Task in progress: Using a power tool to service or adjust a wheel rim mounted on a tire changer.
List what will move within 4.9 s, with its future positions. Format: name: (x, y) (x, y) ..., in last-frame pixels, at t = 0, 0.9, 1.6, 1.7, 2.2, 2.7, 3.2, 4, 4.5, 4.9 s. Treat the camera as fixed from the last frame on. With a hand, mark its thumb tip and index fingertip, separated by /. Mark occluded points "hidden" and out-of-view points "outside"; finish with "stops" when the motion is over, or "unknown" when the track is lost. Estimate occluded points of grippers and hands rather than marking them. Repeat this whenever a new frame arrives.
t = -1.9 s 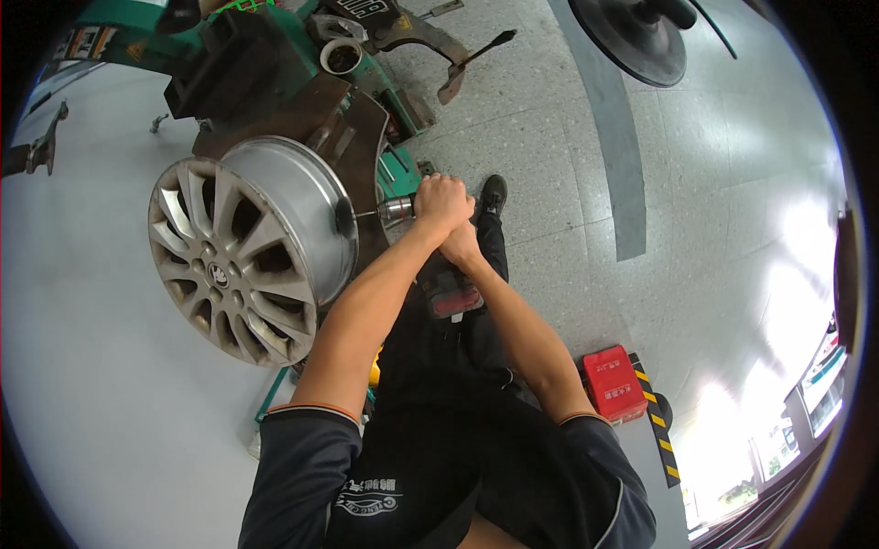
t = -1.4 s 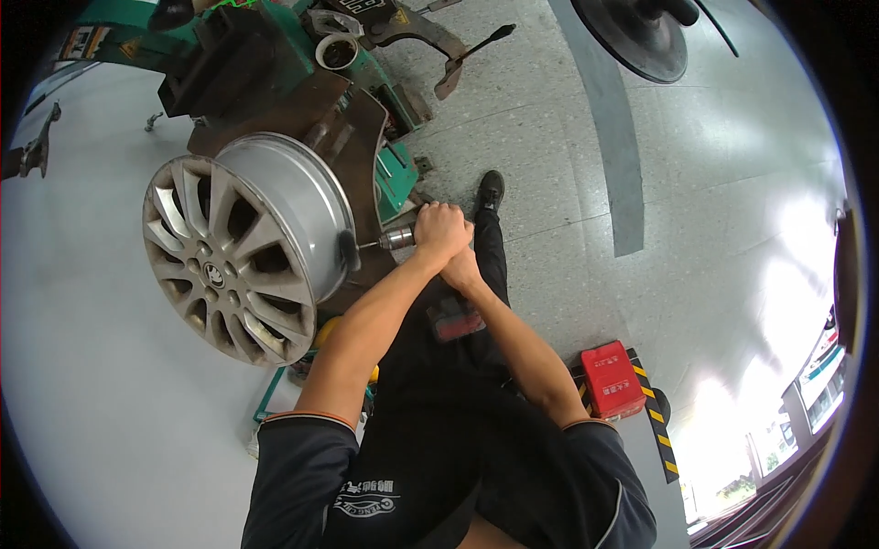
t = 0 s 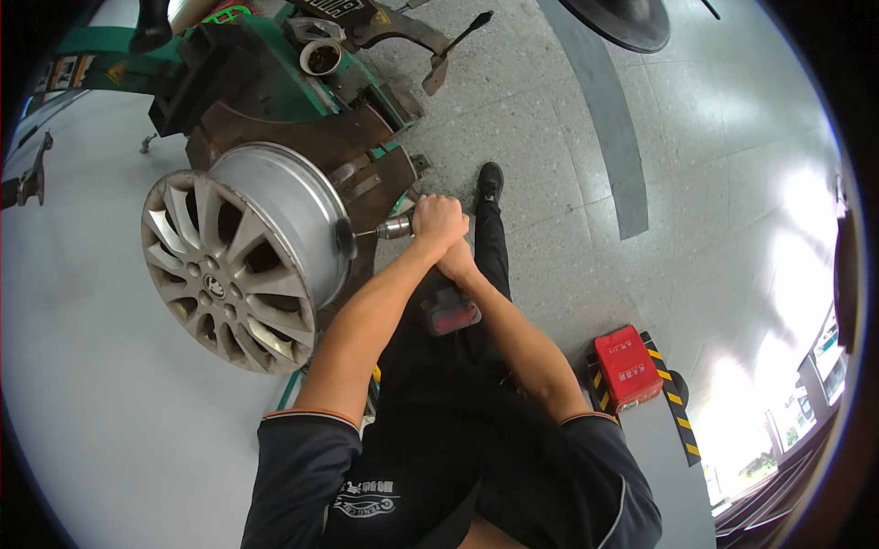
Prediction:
cordless drill with wire brush: (409, 226) (408, 227) (405, 240) (411, 247) (410, 220) (415, 235) (410, 258) (414, 240) (406, 250) (387, 269)
left hand: (461, 216)/(449, 213) (459, 213)/(446, 210) (455, 217)/(441, 216) (456, 223)/(443, 221) (462, 202)/(450, 201) (463, 216)/(452, 211) (462, 233)/(455, 222) (470, 227)/(465, 218) (458, 222)/(448, 214) (437, 233)/(427, 227)
right hand: (424, 243)/(426, 229) (425, 244)/(426, 231) (425, 252)/(428, 239) (426, 257)/(430, 243) (430, 235)/(433, 223) (432, 250)/(432, 232) (437, 269)/(437, 252) (437, 256)/(440, 246) (432, 258)/(437, 248) (417, 270)/(427, 247)

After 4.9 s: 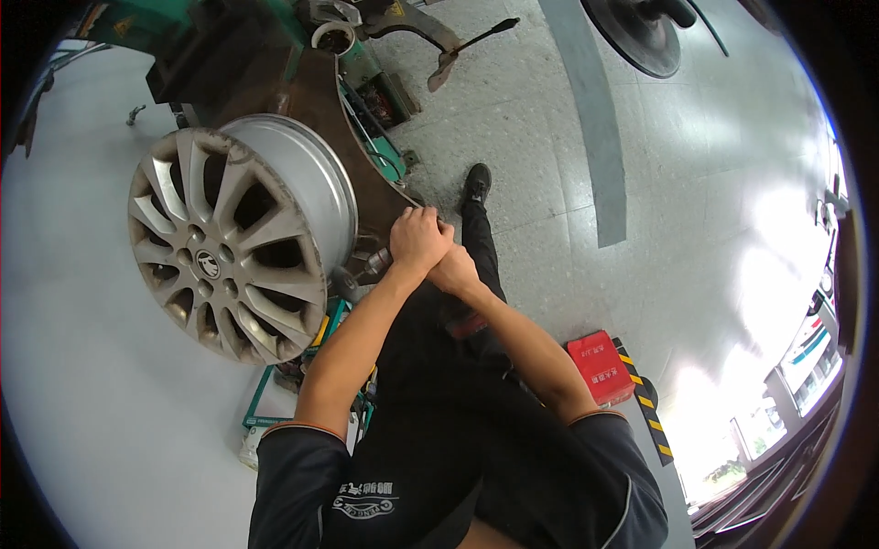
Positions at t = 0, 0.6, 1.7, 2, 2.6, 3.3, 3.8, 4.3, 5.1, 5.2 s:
cordless drill with wire brush: (387, 257) (386, 256) (386, 247) (390, 250) (413, 245) (386, 277) (398, 260) (427, 227) (414, 227) (418, 231)
left hand: (442, 223)/(433, 216) (442, 220)/(434, 214) (438, 207)/(431, 202) (445, 213)/(437, 208) (465, 255)/(459, 247) (434, 278)/(427, 270) (448, 264)/(442, 256) (482, 242)/(475, 233) (468, 228)/(461, 222) (469, 229)/(462, 223)
right hand: (418, 260)/(428, 238) (418, 256)/(436, 240) (419, 248)/(433, 230) (424, 253)/(434, 236) (425, 269)/(428, 258) (400, 294)/(403, 288) (409, 278)/(414, 270) (437, 252)/(443, 239) (427, 244)/(431, 233) (429, 247)/(435, 236)

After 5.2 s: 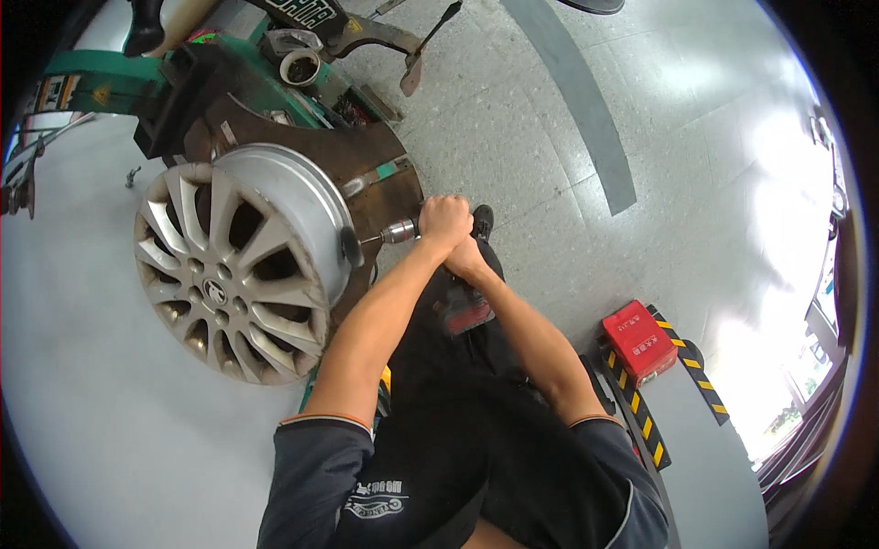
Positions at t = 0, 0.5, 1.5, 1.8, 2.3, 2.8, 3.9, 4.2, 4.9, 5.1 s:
cordless drill with wire brush: (415, 229) (408, 212) (382, 244) (381, 245) (382, 236) (382, 236) (378, 248) stops
left hand: (464, 215)/(455, 211) (455, 197)/(446, 194) (423, 190)/(412, 186) (424, 190)/(412, 187) (425, 182)/(413, 181) (423, 182)/(413, 179) (416, 193)/(405, 196) stops
right hand: (429, 243)/(433, 232) (419, 233)/(421, 219) (413, 237)/(423, 211) (413, 236)/(424, 211) (418, 230)/(429, 212) (415, 229)/(428, 210) (412, 241)/(423, 225) stops

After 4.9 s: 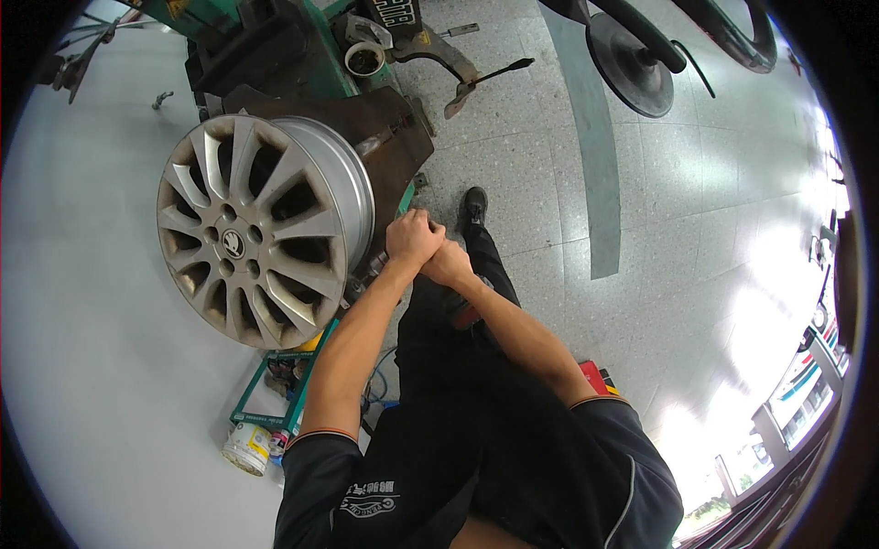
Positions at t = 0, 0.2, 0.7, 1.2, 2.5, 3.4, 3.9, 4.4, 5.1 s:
cordless drill with wire brush: (383, 258) (383, 259) (387, 256) (383, 257) (394, 247) (406, 319) (343, 321) (355, 264) (348, 326)
left hand: (436, 224)/(424, 220) (435, 225)/(426, 219) (436, 223)/(427, 218) (435, 224)/(425, 218) (448, 217)/(437, 215) (410, 338)/(390, 328) (343, 333)/(324, 336) (345, 295)/(358, 289) (346, 360)/(371, 342)

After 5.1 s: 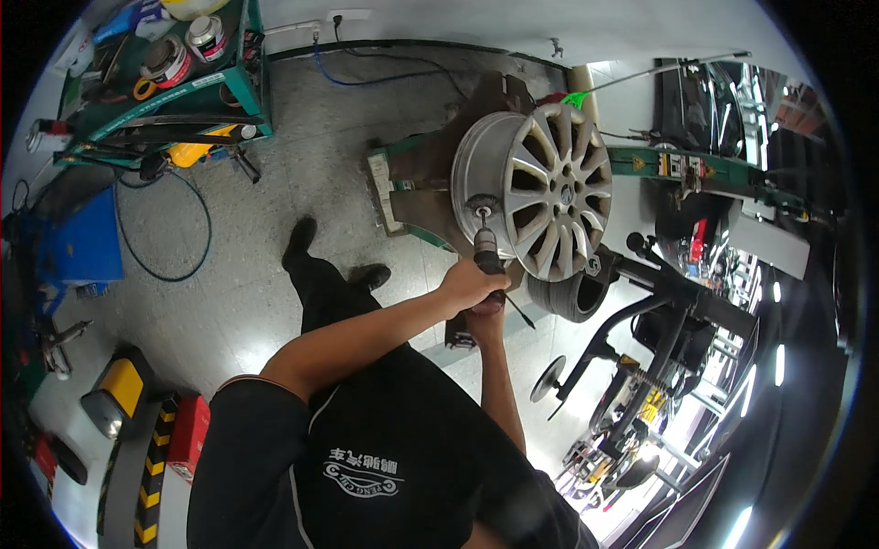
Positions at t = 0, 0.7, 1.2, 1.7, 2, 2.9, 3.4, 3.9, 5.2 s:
cordless drill with wire brush: (488, 261) (499, 286) (489, 303) (484, 299) (482, 297) (482, 297) (484, 298) (488, 302) (490, 304)
left hand: (507, 280)/(488, 287) (514, 280)/(503, 281) (512, 297)/(504, 295) (505, 290)/(496, 290) (502, 289)/(493, 288) (502, 288)/(494, 287) (506, 288)/(496, 287) (507, 292)/(498, 291) (514, 295)/(504, 296)
right hand: (461, 298)/(474, 283) (481, 298)/(489, 290) (476, 308)/(488, 295) (472, 306)/(485, 291) (467, 307)/(481, 289) (465, 304)/(481, 284) (468, 304)/(485, 283) (476, 309)/(489, 294) (474, 309)/(487, 293)

